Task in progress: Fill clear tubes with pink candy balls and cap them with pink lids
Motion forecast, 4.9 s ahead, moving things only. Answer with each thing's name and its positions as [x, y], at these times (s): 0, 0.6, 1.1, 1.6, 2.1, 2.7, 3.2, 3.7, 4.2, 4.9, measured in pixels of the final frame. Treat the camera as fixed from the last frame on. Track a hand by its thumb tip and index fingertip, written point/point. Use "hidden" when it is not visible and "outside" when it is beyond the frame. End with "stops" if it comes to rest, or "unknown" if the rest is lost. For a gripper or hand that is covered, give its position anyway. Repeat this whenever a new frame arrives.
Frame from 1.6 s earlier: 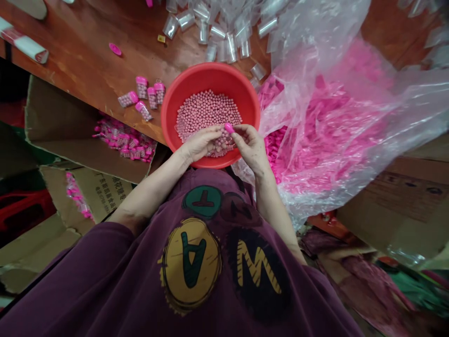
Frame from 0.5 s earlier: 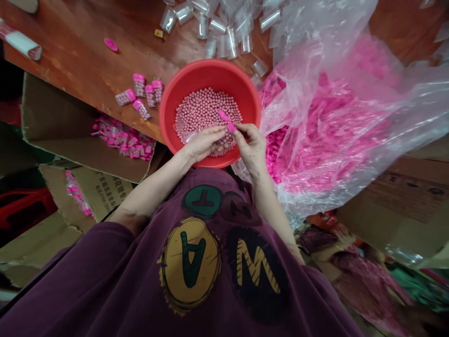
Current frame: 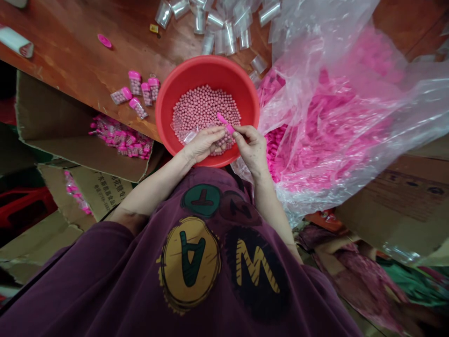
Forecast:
clear candy tube: [222, 134] [225, 143] [224, 140] [223, 143] [209, 149] [149, 97] [142, 102] stops
pink lid: [227, 125] [231, 137] [232, 130] [227, 135] hidden hidden [138, 95] stops
clear candy tube: hidden hidden hidden hidden [212, 128] [214, 124] [217, 119] [223, 120] [227, 121] [227, 125]
left hand: [228, 129]/[231, 130] [235, 140]/[231, 145] [230, 127]/[231, 132] [231, 139]/[230, 139] [221, 141]/[214, 147] [182, 106]/[180, 94] [221, 125]/[221, 122] unknown
right hand: [232, 131]/[229, 129] [236, 121]/[225, 122] [210, 153]/[228, 116] [212, 152]/[225, 121] [202, 153]/[205, 130] [212, 132]/[212, 121] [219, 124]/[215, 127] [226, 136]/[223, 131] [264, 151]/[265, 148] [269, 145]/[275, 145]

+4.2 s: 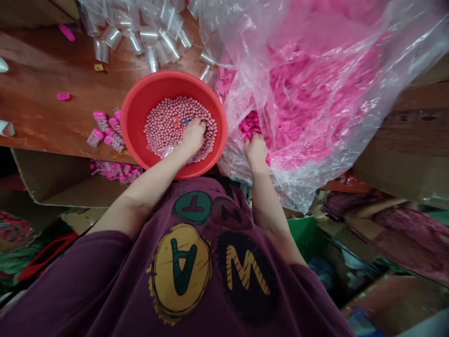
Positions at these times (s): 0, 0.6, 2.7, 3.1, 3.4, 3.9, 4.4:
clear candy tube: [199, 124] [189, 133] hidden hidden [186, 141] [196, 151] [196, 159]
pink lid: hidden [250, 133] hidden [197, 108] [188, 123] [204, 137] [206, 141]
left hand: [201, 132]/[206, 127] [193, 138]/[199, 124] [220, 115]/[208, 117] [211, 121]/[206, 125] [200, 139]/[195, 139] [206, 145]/[202, 146] [207, 151]/[205, 155]

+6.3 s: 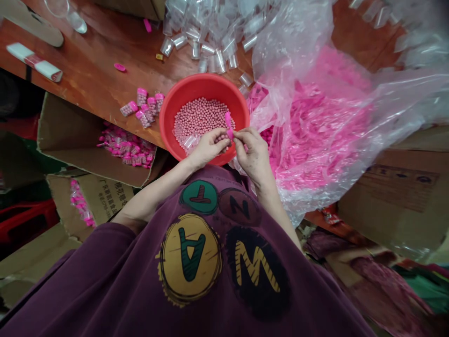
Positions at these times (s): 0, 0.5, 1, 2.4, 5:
clear candy tube: [223, 139] [226, 151] [223, 144] hidden hidden
pink lid: [229, 127] [234, 148] [228, 134] hidden hidden
cream thermos bottle: [32, 23] [32, 23] [32, 23] [32, 23] [158, 81]
cream thermos lid: outside outside outside outside [128, 31]
left hand: [232, 141]/[231, 138] [234, 151]/[231, 154] [230, 135]/[229, 141] [137, 109]/[135, 100] [185, 79]/[151, 67]
right hand: [234, 139]/[227, 137] [234, 128]/[229, 124] [215, 153]/[228, 127] [220, 150]/[217, 146] [171, 91]/[196, 29]

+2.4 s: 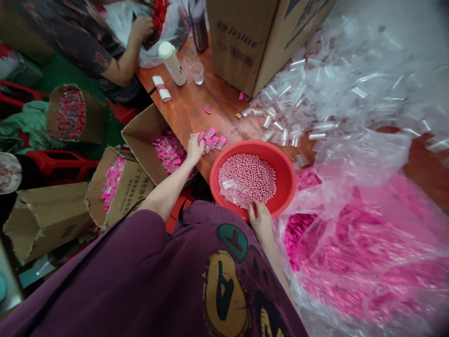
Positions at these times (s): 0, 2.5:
cream thermos bottle: [174, 68] [237, 145]
cream thermos lid: [166, 51] [250, 130]
left hand: [202, 143]/[204, 135] [258, 153]/[238, 134]
right hand: [250, 207]/[248, 202] [249, 163]/[288, 135]

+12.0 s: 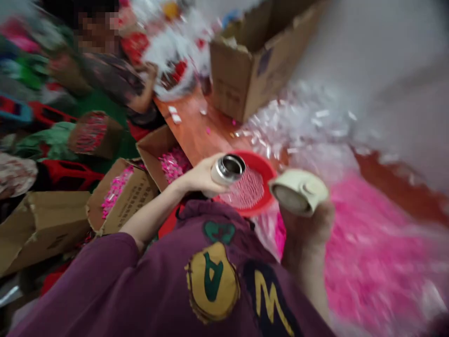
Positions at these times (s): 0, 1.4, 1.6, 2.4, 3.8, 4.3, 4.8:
cream thermos bottle: [226, 170] [296, 212] [285, 239] [275, 226] [221, 123] [220, 120] [225, 124]
cream thermos lid: [298, 192] [321, 218] [314, 223] [295, 238] [221, 113] [215, 111] hidden
left hand: [233, 195]/[234, 163] [288, 225]/[304, 205] [276, 248]/[304, 232] [268, 246]/[292, 233] [231, 124]/[220, 114] [229, 122]/[224, 115] [221, 134]/[219, 131]
right hand: [320, 192]/[299, 167] [313, 226]/[339, 213] unknown

